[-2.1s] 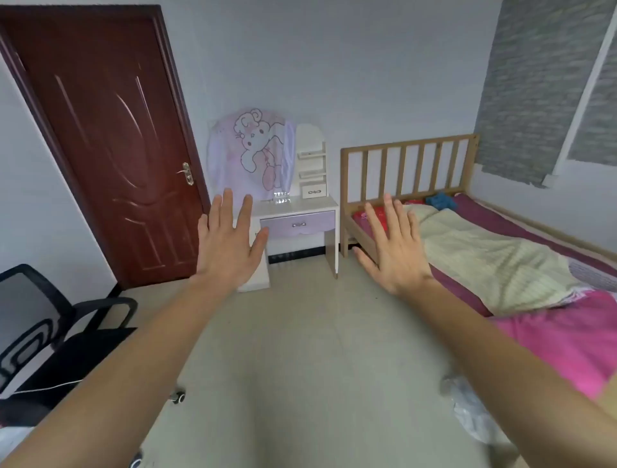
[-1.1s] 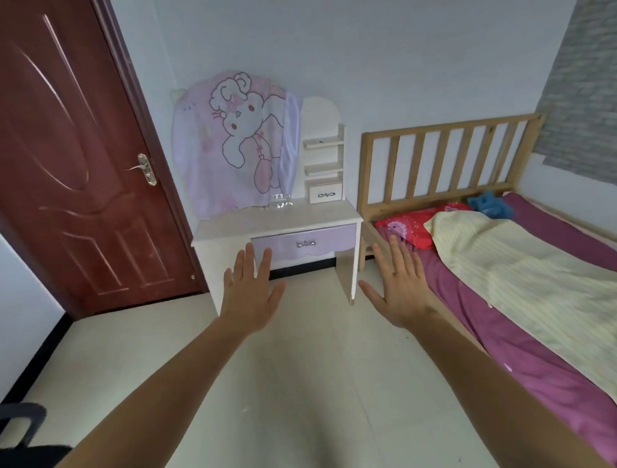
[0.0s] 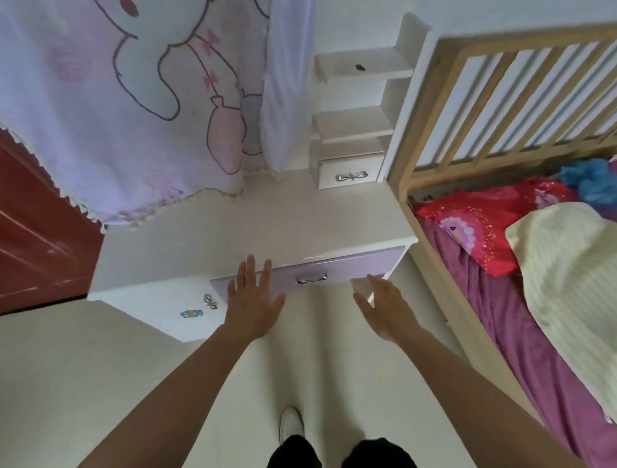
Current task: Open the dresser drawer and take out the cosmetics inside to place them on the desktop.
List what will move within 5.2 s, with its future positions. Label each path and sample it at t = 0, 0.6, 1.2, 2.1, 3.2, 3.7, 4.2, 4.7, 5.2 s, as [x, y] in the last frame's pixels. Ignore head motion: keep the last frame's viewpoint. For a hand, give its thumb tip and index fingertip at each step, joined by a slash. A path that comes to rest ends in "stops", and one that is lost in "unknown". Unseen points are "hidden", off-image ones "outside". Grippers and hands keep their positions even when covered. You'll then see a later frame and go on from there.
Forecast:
wooden drawer with lilac front: [310, 275] [310, 275] [314, 279] [324, 314] [321, 349] [323, 344] stops
dark foundation bottle with black cap: hidden hidden hidden [259, 284] [259, 284] [259, 284] [259, 284] [259, 284] [274, 293]
flat glossy brown makeup case: hidden hidden hidden [245, 293] [245, 293] [245, 293] [245, 293] [245, 293] [260, 295]
left hand: [284, 289]/[265, 257] [292, 280]/[275, 260] [294, 292]/[274, 262] [299, 318]/[288, 322] [283, 359]/[287, 354] [288, 353]/[290, 346] [281, 322]/[267, 311] [279, 307]/[247, 295] [285, 315]/[261, 287]
right hand: [358, 293]/[370, 274] [323, 281]/[321, 280] [319, 289]/[320, 284] [326, 325]/[329, 316] [330, 342]/[335, 339] [335, 332]/[335, 332] [339, 300]/[361, 276] [333, 322]/[335, 291] [322, 308]/[320, 277]

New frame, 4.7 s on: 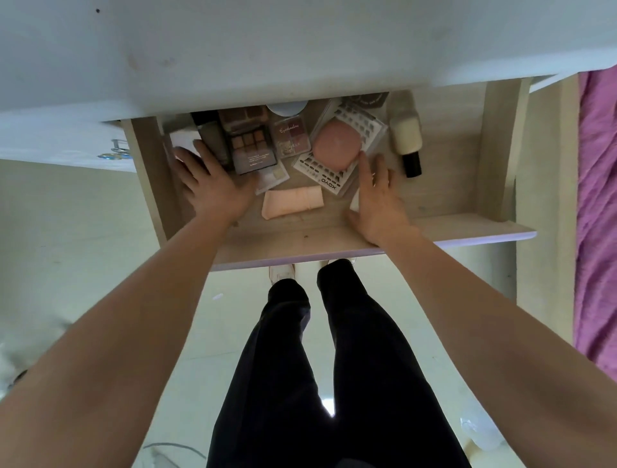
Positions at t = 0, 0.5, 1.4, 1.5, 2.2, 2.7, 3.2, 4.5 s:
dark foundation bottle with black cap: [212, 135] [240, 162] [236, 168] [235, 171] outside outside outside outside
flat glossy brown makeup case: [185, 145] [213, 159] hidden hidden hidden hidden hidden hidden
pink rounded compact: [336, 144] [339, 152] [350, 156] [348, 158] outside outside outside outside
beige foundation bottle with black cap: [407, 142] [407, 142] [407, 142] [407, 142] [407, 142] hidden hidden [374, 170]
left hand: [258, 174]/[194, 143] [268, 190]/[221, 132] [251, 186]/[222, 182] [246, 190]/[222, 185] outside outside outside [312, 212]/[301, 137]
right hand: [350, 208]/[366, 153] [335, 185]/[342, 122] [343, 181]/[355, 131] [341, 183]/[351, 132] [83, 30]/outside outside outside [351, 168]/[391, 130]

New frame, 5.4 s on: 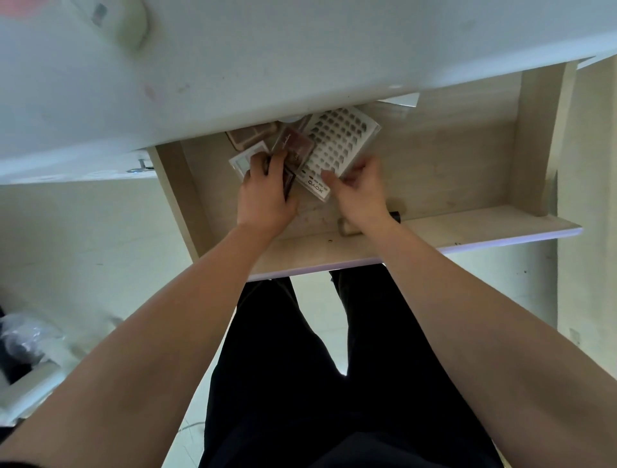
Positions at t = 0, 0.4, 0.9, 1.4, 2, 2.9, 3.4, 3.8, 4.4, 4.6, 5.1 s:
false eyelash tray: [335, 148] [341, 182] [124, 47] outside outside stops
nine-pan eyeshadow palette: [287, 180] [275, 192] outside outside outside stops
tan contour palette: [252, 135] [252, 135] [252, 135] [252, 135] [252, 135] [252, 135] [269, 194] [268, 212] [280, 219] [280, 219] hidden
small clear plastic case: [248, 159] [248, 159] [248, 159] [248, 159] [248, 159] [248, 159] [248, 159] [283, 223] [288, 222] [287, 224] [259, 215]
round white compact: [291, 119] [291, 119] [291, 119] [291, 119] [291, 119] [291, 119] [291, 119] [291, 119] [291, 119] [291, 119] [309, 181]
square mirrored compact: [400, 100] [400, 100] [400, 100] [400, 100] [400, 100] [400, 100] [377, 138] [359, 183] [351, 210] [356, 201] [353, 202]
left hand: [288, 195]/[281, 155] [287, 209]/[278, 167] [16, 109]/outside [10, 49]/outside [220, 203]/[209, 160] [301, 230]/[298, 175] [282, 221]/[263, 164] [287, 230]/[263, 185] [305, 238]/[277, 200] [310, 245]/[290, 207] [300, 201]/[311, 143]
right hand: [323, 173]/[350, 166] [389, 168]/[377, 170] [201, 2]/[205, 17] outside [313, 137]/[325, 148] [362, 135]/[385, 88] [383, 153]/[390, 136] [349, 212]/[368, 164] [349, 241]/[359, 201] [349, 230]/[359, 195] [340, 238]/[347, 194]

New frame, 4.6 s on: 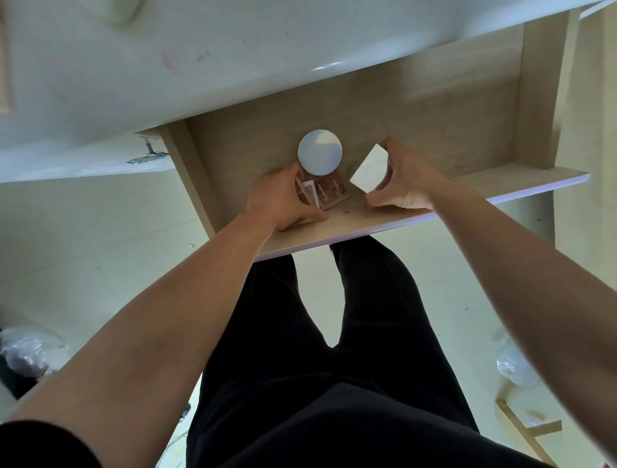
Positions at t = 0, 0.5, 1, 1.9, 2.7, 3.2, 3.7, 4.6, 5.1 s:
tan contour palette: [301, 191] hidden hidden hidden hidden [33, 45] stops
small clear plastic case: [310, 194] [284, 185] [255, 175] outside outside outside stops
round white compact: [320, 151] [322, 152] [261, 166] outside outside stops
square mirrored compact: [371, 169] [367, 171] [333, 177] outside outside stops
small pink blush in clear case: [331, 190] [331, 190] [331, 190] [331, 190] [331, 190] [319, 193] [316, 192] [189, 24] [189, 24]
left hand: [329, 216]/[304, 181] [315, 174]/[322, 114] [273, 187]/[248, 151] outside [65, 22]/outside [157, 58]/outside outside [296, 227]/[270, 177] [299, 242]/[295, 245]
right hand: [368, 197]/[374, 162] [359, 206]/[361, 163] [333, 207]/[331, 178] outside outside [308, 174]/[320, 155] [297, 197]/[310, 191] [380, 127]/[440, 90] [462, 201]/[522, 208]

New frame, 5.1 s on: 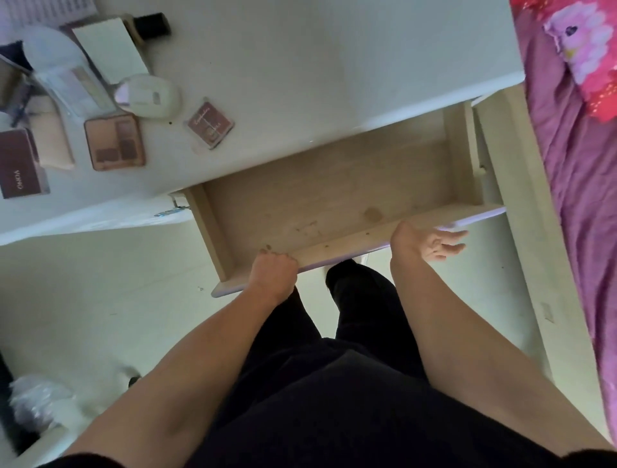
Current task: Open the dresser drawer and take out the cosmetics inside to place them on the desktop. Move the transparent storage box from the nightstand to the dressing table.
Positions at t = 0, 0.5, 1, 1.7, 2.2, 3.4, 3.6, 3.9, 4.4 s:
wooden drawer with lilac front: [355, 245] [348, 235] [346, 234] [365, 242] [360, 218] [332, 169] stops
left hand: [289, 269]/[286, 272] [278, 251]/[272, 257] [280, 251]/[275, 253] [300, 265]/[290, 267] [285, 251]/[278, 250] outside unknown
right hand: [413, 231]/[460, 234] [405, 219]/[410, 223] [407, 227]/[409, 228] [424, 225]/[427, 224] [416, 207]/[418, 202] outside unknown

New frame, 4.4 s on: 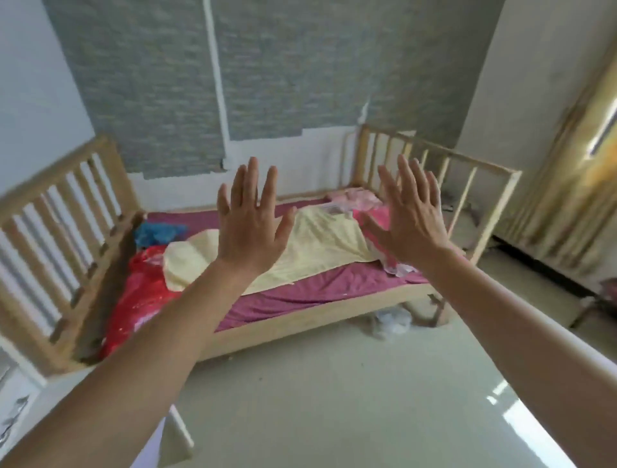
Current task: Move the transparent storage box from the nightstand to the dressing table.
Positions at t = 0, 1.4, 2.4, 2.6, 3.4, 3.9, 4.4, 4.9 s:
left hand: [292, 209]/[273, 173] outside outside outside outside outside outside outside
right hand: [363, 212]/[384, 167] outside outside outside outside outside outside outside

